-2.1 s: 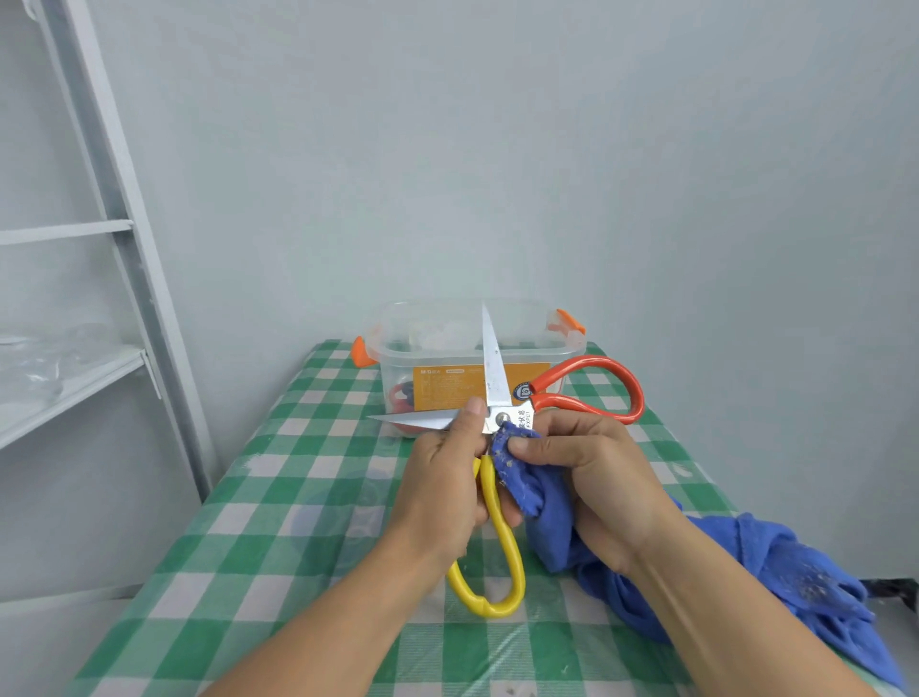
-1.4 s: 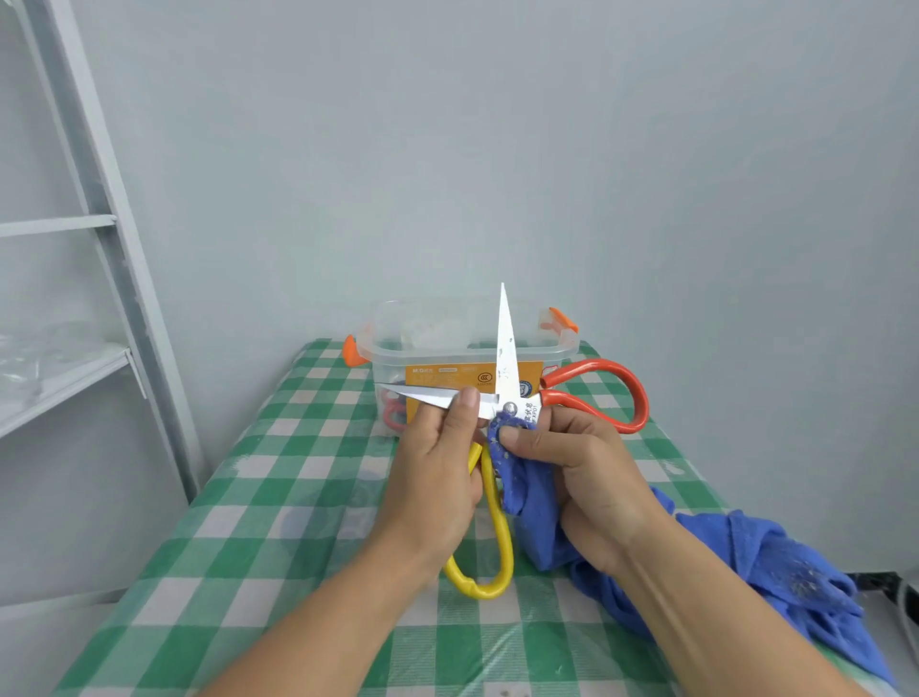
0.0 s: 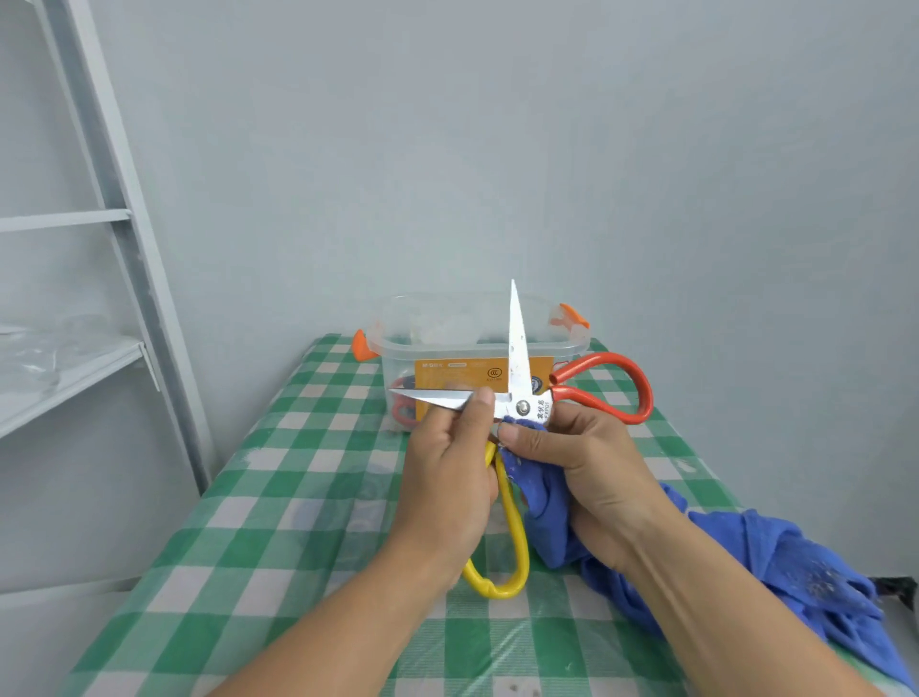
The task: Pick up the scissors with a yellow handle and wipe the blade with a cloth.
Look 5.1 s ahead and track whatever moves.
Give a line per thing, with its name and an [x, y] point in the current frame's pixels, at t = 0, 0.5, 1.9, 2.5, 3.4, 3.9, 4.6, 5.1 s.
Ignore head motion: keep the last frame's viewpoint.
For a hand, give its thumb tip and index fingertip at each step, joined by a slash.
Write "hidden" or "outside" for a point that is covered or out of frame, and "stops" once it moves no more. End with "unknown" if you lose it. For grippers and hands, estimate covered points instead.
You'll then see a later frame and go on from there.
scissors with yellow and red handles: [523, 408] [524, 407] [520, 416] [540, 421] [491, 398] [506, 402] [491, 397] [494, 425]
blue cloth: [729, 546] [753, 544] [752, 545] [741, 546] [730, 543] [715, 548] [727, 540] [641, 571]
left hand: [485, 387]/[510, 419] [478, 387]/[484, 431] [479, 385]/[503, 413] [510, 391]/[537, 390] [447, 376]/[471, 407] [468, 379]/[502, 412] [453, 375]/[471, 402] [469, 393]/[479, 429]
right hand: [496, 443]/[493, 434] [517, 443]/[498, 430] [509, 469]/[494, 464] [494, 450]/[470, 433] [533, 426]/[524, 426] [506, 429]/[523, 434] [534, 414]/[551, 425] [553, 399]/[546, 393]

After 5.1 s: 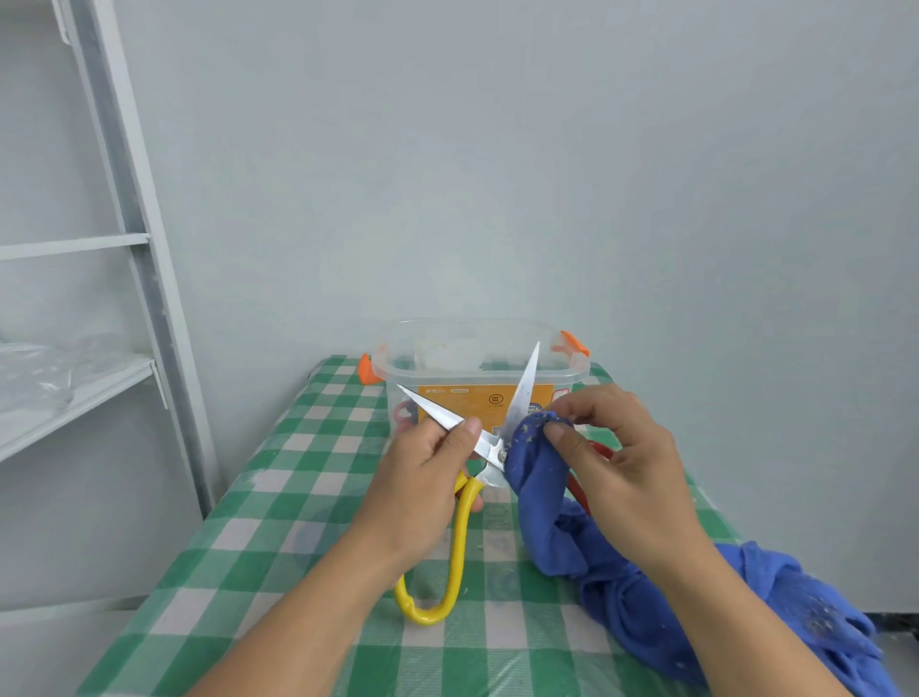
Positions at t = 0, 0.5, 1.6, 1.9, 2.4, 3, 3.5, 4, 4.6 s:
scissors with yellow and red handles: [497, 453] [495, 459] [503, 460] [508, 465] [507, 466] [512, 475] [512, 469] [515, 472] [518, 473]
blue cloth: [639, 604] [631, 604] [645, 616] [636, 612] [632, 610] [638, 616] [633, 624] stops
left hand: [473, 420]/[481, 456] [480, 430]/[480, 470] [472, 427]/[476, 458] [477, 428]/[481, 462] [481, 430]/[479, 459] [483, 438]/[488, 460] [487, 433]/[489, 455] [493, 435]/[498, 455] [496, 437]/[496, 462]
right hand: [554, 428]/[548, 424] [524, 443]/[540, 449] [533, 454]/[535, 442] [528, 450]/[533, 442] [516, 438]/[539, 467] [509, 440]/[535, 472] [513, 434]/[547, 471] [532, 408]/[563, 478] [538, 400]/[577, 479]

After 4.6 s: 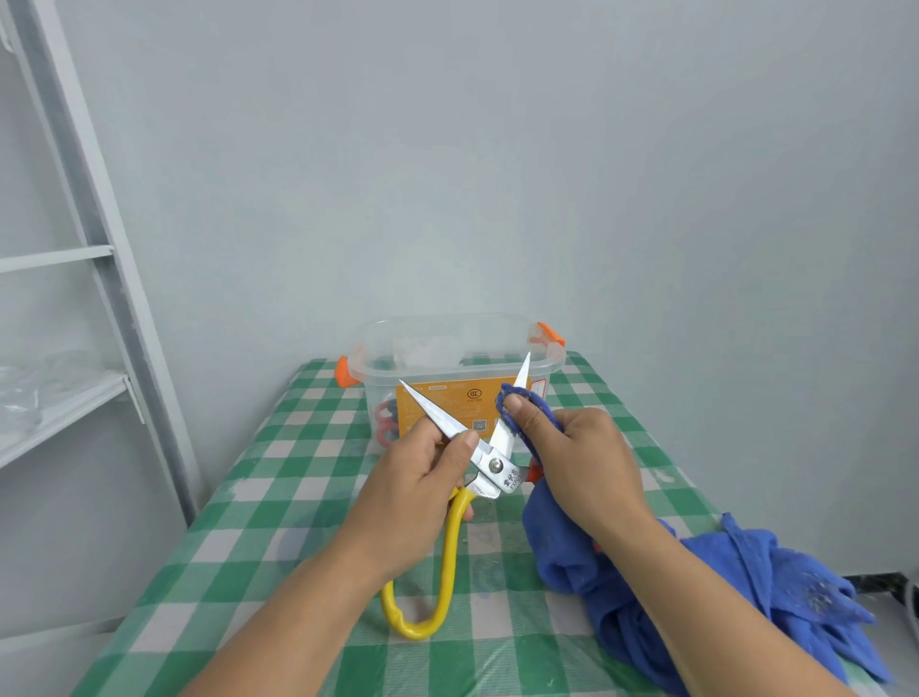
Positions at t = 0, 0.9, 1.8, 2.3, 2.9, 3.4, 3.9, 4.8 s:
blue cloth: [606, 601] [615, 597] [613, 594] [609, 588] [621, 588] [625, 586] [613, 586] [621, 583]
right hand: [511, 392]/[553, 467] [516, 381]/[516, 441] [489, 415]/[512, 442] [518, 365]/[531, 425] [519, 374]/[537, 419] [522, 397]/[527, 414] [550, 342]/[534, 411] [535, 371]/[535, 393]

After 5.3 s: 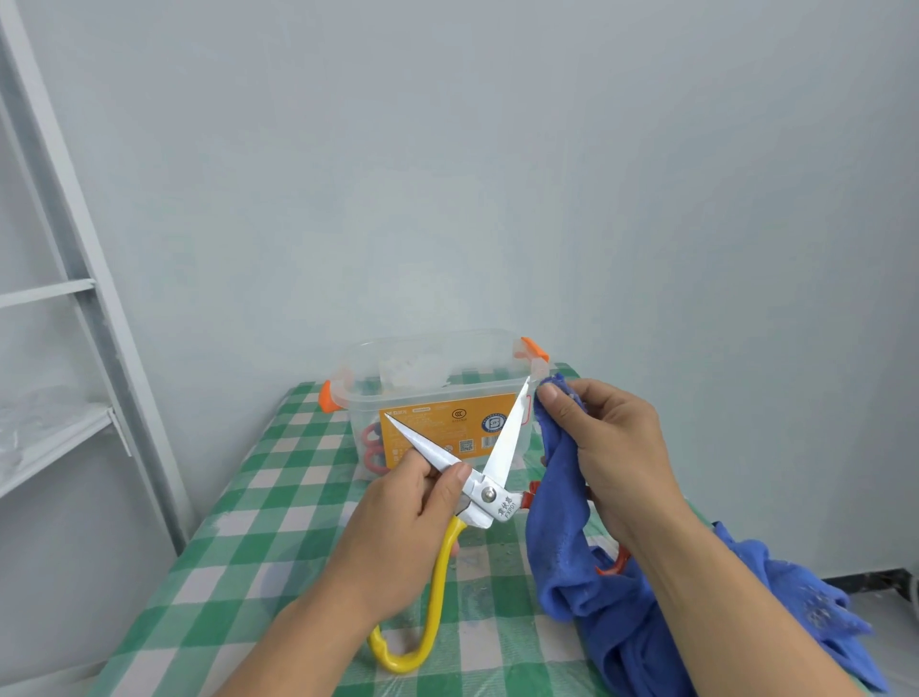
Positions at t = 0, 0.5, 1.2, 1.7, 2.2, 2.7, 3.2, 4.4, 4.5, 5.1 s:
scissors with yellow and red handles: [488, 494] [490, 494] [491, 495] [481, 488] [477, 487] [477, 491] [466, 490] [475, 501] stops
blue cloth: [620, 606] [611, 603] [618, 601] [619, 608] [641, 615] [646, 588] [618, 624] [622, 588] [626, 585] [620, 579]
left hand: [459, 464]/[459, 489] [461, 461]/[458, 492] [461, 462]/[460, 490] [451, 458]/[449, 488] [452, 456]/[443, 491] [452, 457]/[446, 489] [442, 454]/[433, 489] [447, 463]/[447, 492] [444, 461]/[447, 488] [464, 525]/[450, 469]
right hand: [543, 391]/[537, 412] [522, 391]/[518, 410] [586, 358]/[571, 409] [548, 411]/[548, 398] [522, 497]/[525, 457] [618, 405]/[599, 392] [483, 469]/[465, 457] [566, 385]/[554, 385] [580, 389]/[565, 382] [562, 403]/[540, 423]

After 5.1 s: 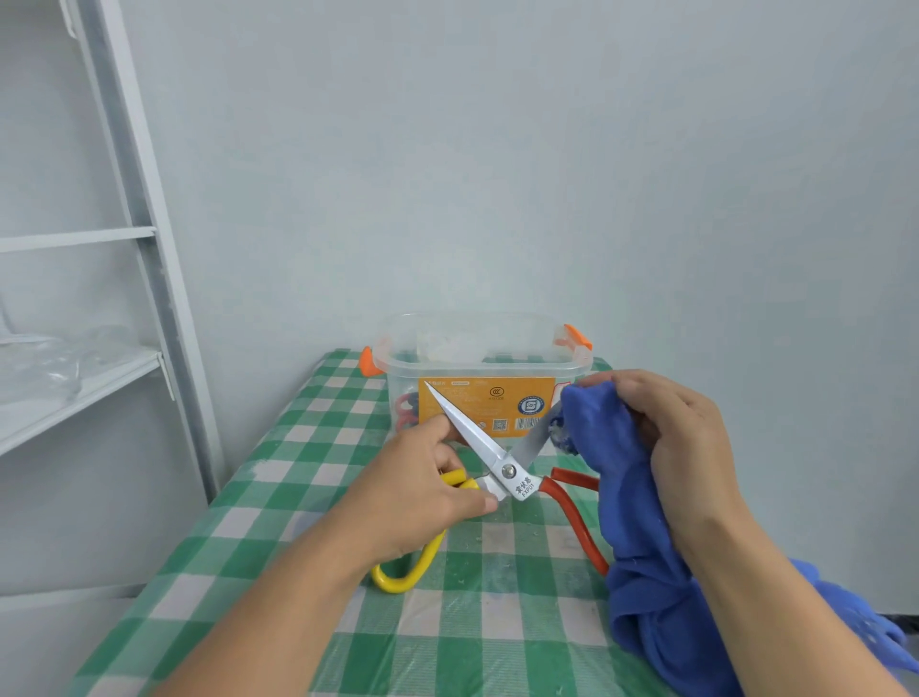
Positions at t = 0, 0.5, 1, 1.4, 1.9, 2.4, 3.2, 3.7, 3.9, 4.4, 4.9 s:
scissors with yellow and red handles: [508, 471] [498, 469] [539, 386] [512, 409] [472, 410] [476, 421] [471, 426] [478, 431] [489, 437] [499, 446] [508, 453]
blue cloth: [653, 572] [662, 605] [660, 588] [649, 613] [644, 600] [641, 595] [640, 600] [645, 598] [645, 600] [633, 600] [629, 602]
left hand: [495, 500]/[485, 444] [480, 487]/[474, 447] [491, 441]/[494, 390] [495, 423]/[506, 421] [460, 408]/[467, 411] [457, 401]/[471, 414] [455, 405]/[469, 418] [461, 410]/[478, 426] [474, 420]/[491, 433] [484, 424]/[502, 435] [490, 420]/[502, 440]
right hand: [609, 390]/[584, 408] [518, 480]/[521, 466] [549, 417]/[553, 425] [520, 440]/[514, 436] [564, 393]/[546, 427] [555, 439]/[554, 398] [567, 451]/[571, 439] [536, 438]/[539, 436] [527, 440]/[536, 432] [506, 427]/[536, 411] [518, 399]/[538, 468]

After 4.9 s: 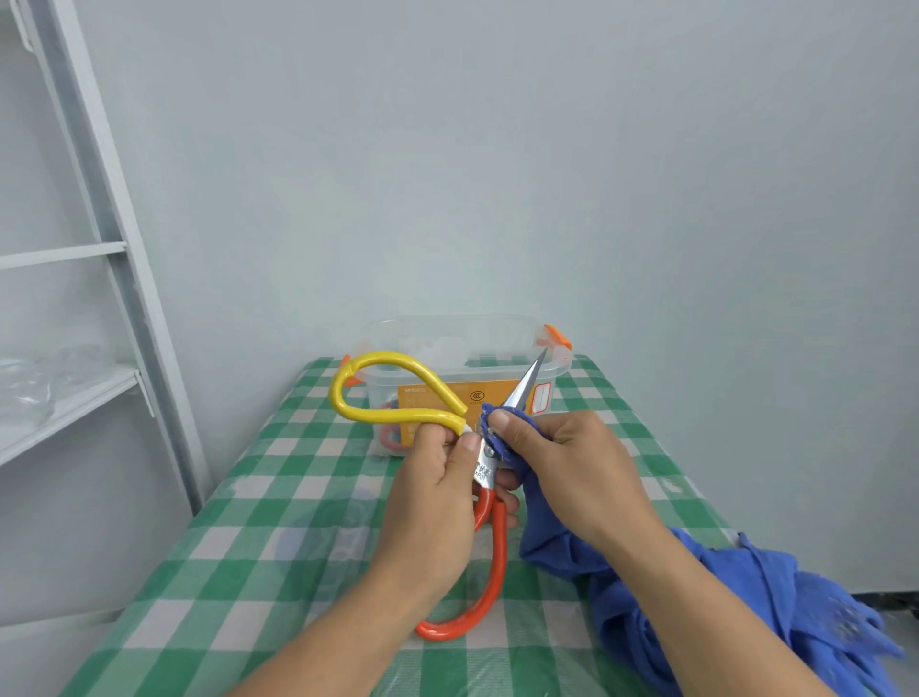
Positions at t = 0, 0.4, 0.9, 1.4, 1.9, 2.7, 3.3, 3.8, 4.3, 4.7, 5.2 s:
blue cloth: [610, 601] [605, 600] [632, 601] [615, 603] [616, 606] [620, 610] [612, 612] stops
right hand: [495, 402]/[518, 470] [502, 400]/[539, 467] [504, 425]/[514, 439] [500, 425]/[516, 453] [499, 438]/[510, 445] [513, 442]/[507, 443] [500, 463]/[483, 459] [515, 438]/[509, 436] [508, 462]/[490, 461] [529, 449]/[519, 449] [526, 453]/[518, 461]

